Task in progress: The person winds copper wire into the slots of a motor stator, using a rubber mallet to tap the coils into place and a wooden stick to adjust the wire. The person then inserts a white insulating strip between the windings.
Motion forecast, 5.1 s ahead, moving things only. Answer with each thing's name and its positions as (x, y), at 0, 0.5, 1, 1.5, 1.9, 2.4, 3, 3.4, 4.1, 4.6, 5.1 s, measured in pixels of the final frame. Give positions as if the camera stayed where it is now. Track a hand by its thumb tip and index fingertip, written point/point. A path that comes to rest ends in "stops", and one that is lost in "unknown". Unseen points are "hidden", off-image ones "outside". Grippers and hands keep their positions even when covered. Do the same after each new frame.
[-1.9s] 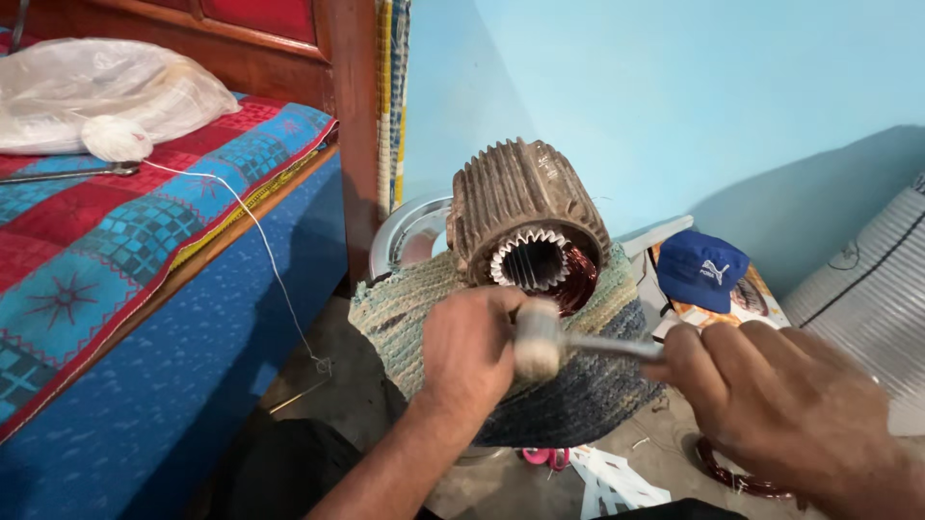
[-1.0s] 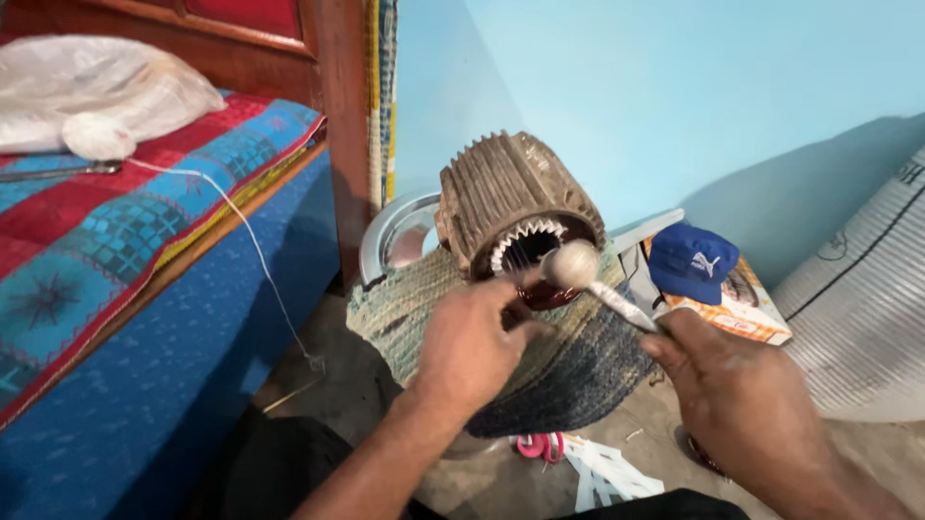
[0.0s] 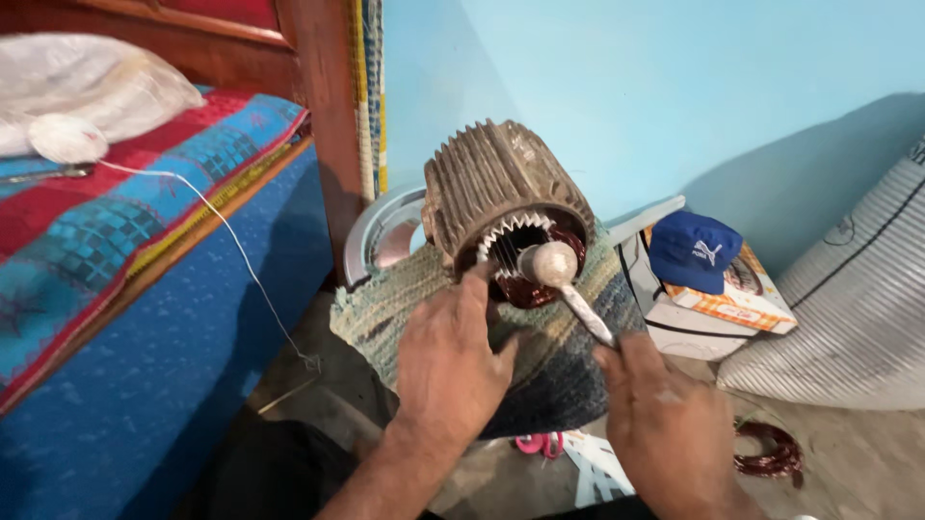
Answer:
mallet with metal handle: (578, 305) (588, 323) (592, 332) (592, 336) (694, 387) (683, 409) (649, 379) (731, 425) (728, 356) (806, 414) (858, 429)
finned motor stator with copper windings: (506, 211) (521, 222) (517, 245) (528, 239) (600, 290) (606, 287) (597, 291) (631, 305) (613, 298) (646, 305) (584, 280)
left hand: (525, 340)/(489, 270) (543, 314)/(512, 286) (548, 350)/(508, 317) (546, 349)/(518, 299) (686, 300)/(741, 255) (675, 319)/(655, 293) (667, 313)/(655, 294) (722, 325)/(726, 291) (693, 250)/(654, 252) (714, 305)/(713, 304) (670, 209)/(605, 220)
right hand: (592, 350)/(615, 353) (632, 368)/(661, 368) (632, 382)/(663, 377) (620, 379)/(644, 386) (701, 419)/(657, 445) (672, 413)/(630, 422) (640, 397)/(600, 417) (721, 444)/(676, 457) (747, 376)/(709, 397) (793, 421)/(760, 443) (799, 463)/(759, 473)

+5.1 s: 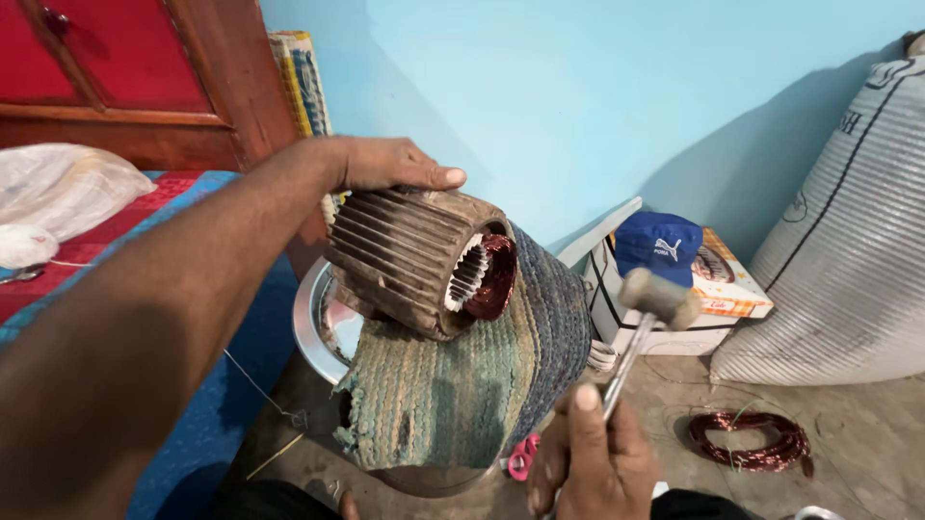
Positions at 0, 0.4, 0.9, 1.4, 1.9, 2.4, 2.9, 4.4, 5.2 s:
mallet with metal handle: (634, 348) (523, 301) (534, 202) (524, 354) (470, 362) (471, 359) (496, 364) (510, 329) (494, 324)
finned motor stator with copper windings: (419, 260) (416, 262) (409, 295) (437, 271) (421, 277) (420, 265) (427, 254) (440, 243) (441, 235)
left hand: (466, 180)/(446, 203) (442, 177)/(409, 193) (436, 204)/(372, 252) (418, 327)/(386, 216) (387, 313)/(364, 221) (399, 315)/(359, 217) (450, 332)/(373, 234) (469, 329)/(393, 230) (450, 319)/(392, 223)
right hand: (585, 390)/(560, 407) (487, 349)/(469, 357) (502, 228)/(498, 258) (497, 393)/(502, 391) (479, 396)/(499, 380) (489, 393)/(505, 396) (512, 417)/(494, 438) (474, 380)/(459, 412) (483, 361)/(472, 394)

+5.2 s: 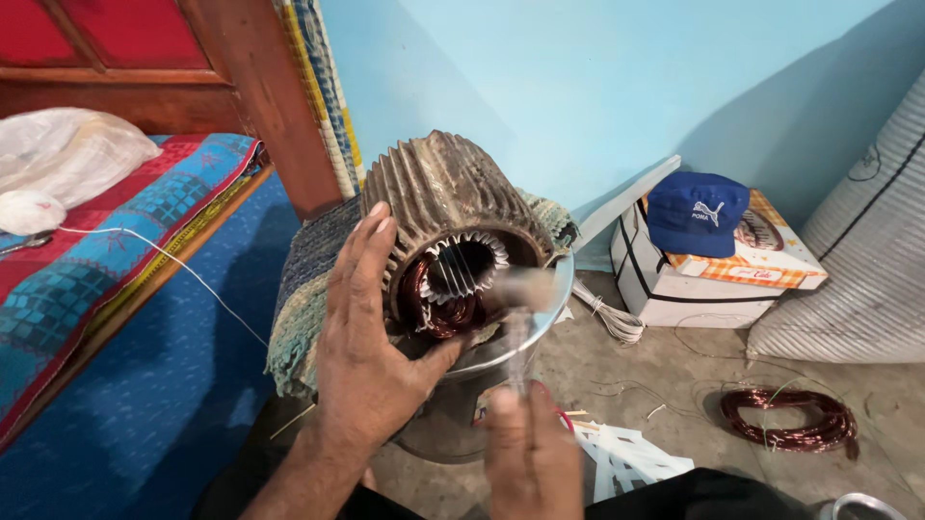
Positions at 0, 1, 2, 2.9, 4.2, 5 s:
mallet with metal handle: (519, 335) (490, 413) (515, 309) (572, 358) (579, 296) (546, 302)
finned motor stator with copper windings: (452, 234) (463, 225) (476, 209) (478, 205) (472, 194) (478, 193)
left hand: (465, 336)/(387, 225) (430, 289)/(383, 180) (448, 278)/(374, 179) (485, 312)/(444, 160) (508, 298)/(460, 170) (510, 300)/(464, 165)
right hand: (505, 382)/(492, 418) (534, 407)/(549, 379) (541, 357)/(557, 348) (580, 413)/(550, 450) (574, 360)/(577, 370) (563, 366)/(571, 386)

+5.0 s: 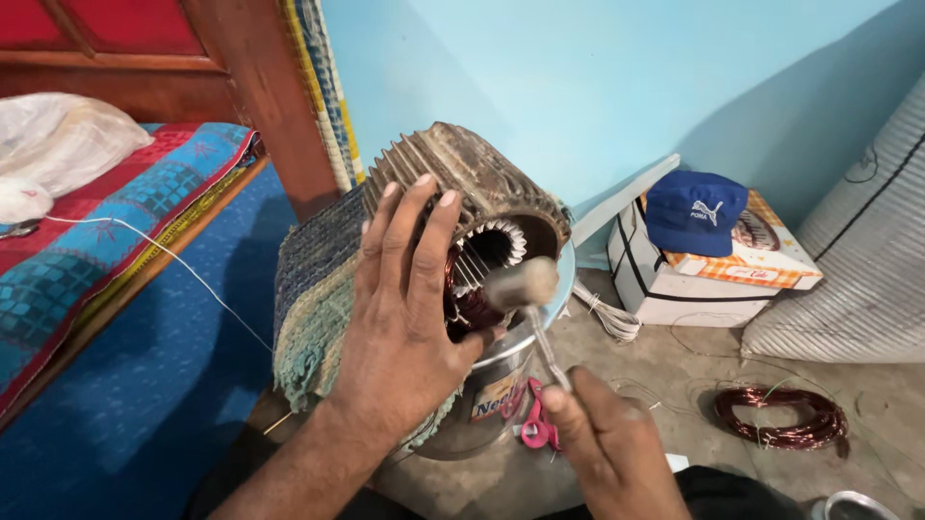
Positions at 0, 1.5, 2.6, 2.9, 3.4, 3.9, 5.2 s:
mallet with metal handle: (539, 329) (526, 333) (591, 319) (578, 351) (597, 358) (589, 362) (538, 468)
finned motor stator with copper windings: (470, 221) (468, 230) (480, 214) (487, 203) stops
left hand: (501, 333)/(453, 199) (489, 342)/(439, 198) (470, 269)/(409, 155) (445, 277)/(394, 245) (451, 373)/(467, 377) (489, 501)/(499, 495) (567, 434)/(602, 404)
right hand: (555, 400)/(563, 419) (499, 394)/(466, 441) (571, 390)/(552, 415) (574, 415)/(560, 422) (587, 409)/(583, 410) (564, 397)/(553, 408) (626, 430)/(601, 439)

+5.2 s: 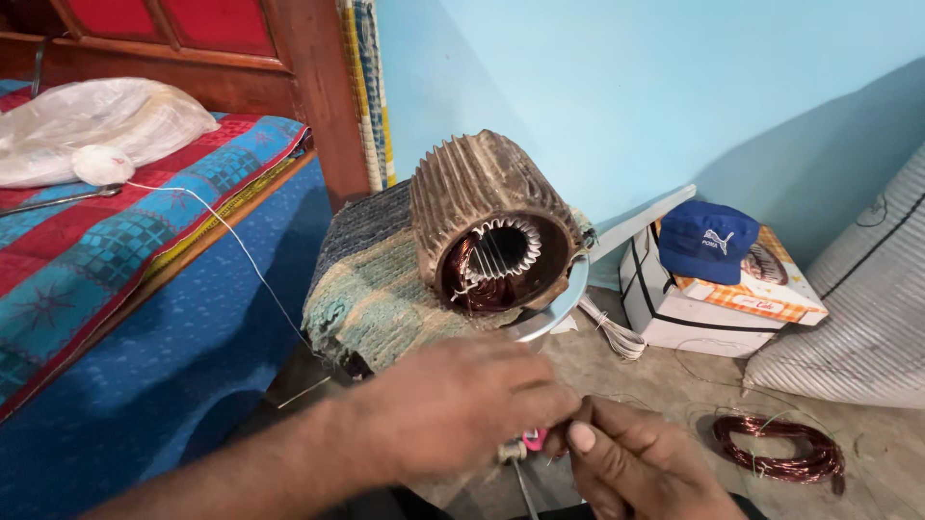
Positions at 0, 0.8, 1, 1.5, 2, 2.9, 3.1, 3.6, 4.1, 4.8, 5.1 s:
finned motor stator with copper windings: (494, 225) (494, 225) (494, 225) (494, 225) (494, 225) (494, 225) (494, 225) (491, 212) (472, 222) (457, 240) (425, 224)
left hand: (528, 412)/(561, 390) (490, 345)/(496, 332) (496, 340)/(500, 325) (461, 298)/(464, 265) (451, 306)/(465, 279) (426, 303)/(458, 284) (439, 267)/(447, 241) (457, 253)/(434, 164) (438, 122)/(479, 151) (423, 106)/(461, 143) (362, 40)/(365, 116)
right hand: (591, 428)/(569, 435) (548, 341)/(535, 309) (531, 366)/(509, 356) (509, 323)/(497, 288) (473, 298)/(483, 293) (483, 317)/(479, 273) (470, 310)/(469, 265) (529, 261)/(581, 194) (490, 230)/(528, 150) (447, 269)/(488, 208) (481, 178)/(486, 156)

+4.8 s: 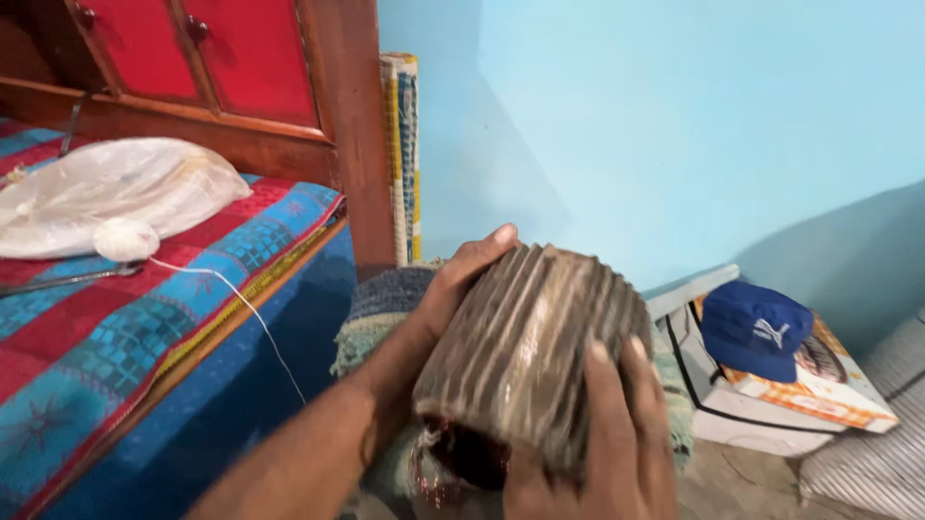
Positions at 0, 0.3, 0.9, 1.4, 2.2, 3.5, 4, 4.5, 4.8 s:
finned motor stator with copper windings: (528, 368) (502, 358) (479, 340) (553, 334) (551, 331) (557, 327) (544, 316) (548, 320) (557, 321)
woven green and blue mat: (397, 318) (397, 318) (397, 318) (397, 318) (397, 318) (397, 318) (485, 432) (493, 436) (493, 436)
left hand: (504, 225)/(542, 264) (464, 179)/(449, 249) (490, 210)/(462, 249) (597, 225)/(565, 257) (591, 217)/(544, 244) (627, 237)/(586, 235) (606, 217)/(564, 219) (585, 205)/(547, 221) (584, 209)/(554, 226)
right hand: (533, 431)/(596, 369) (583, 327)/(574, 283) (584, 350)/(614, 297) (694, 407)/(711, 356) (608, 445)/(628, 332) (691, 381)/(700, 308) (716, 470)/(713, 458) outside outside

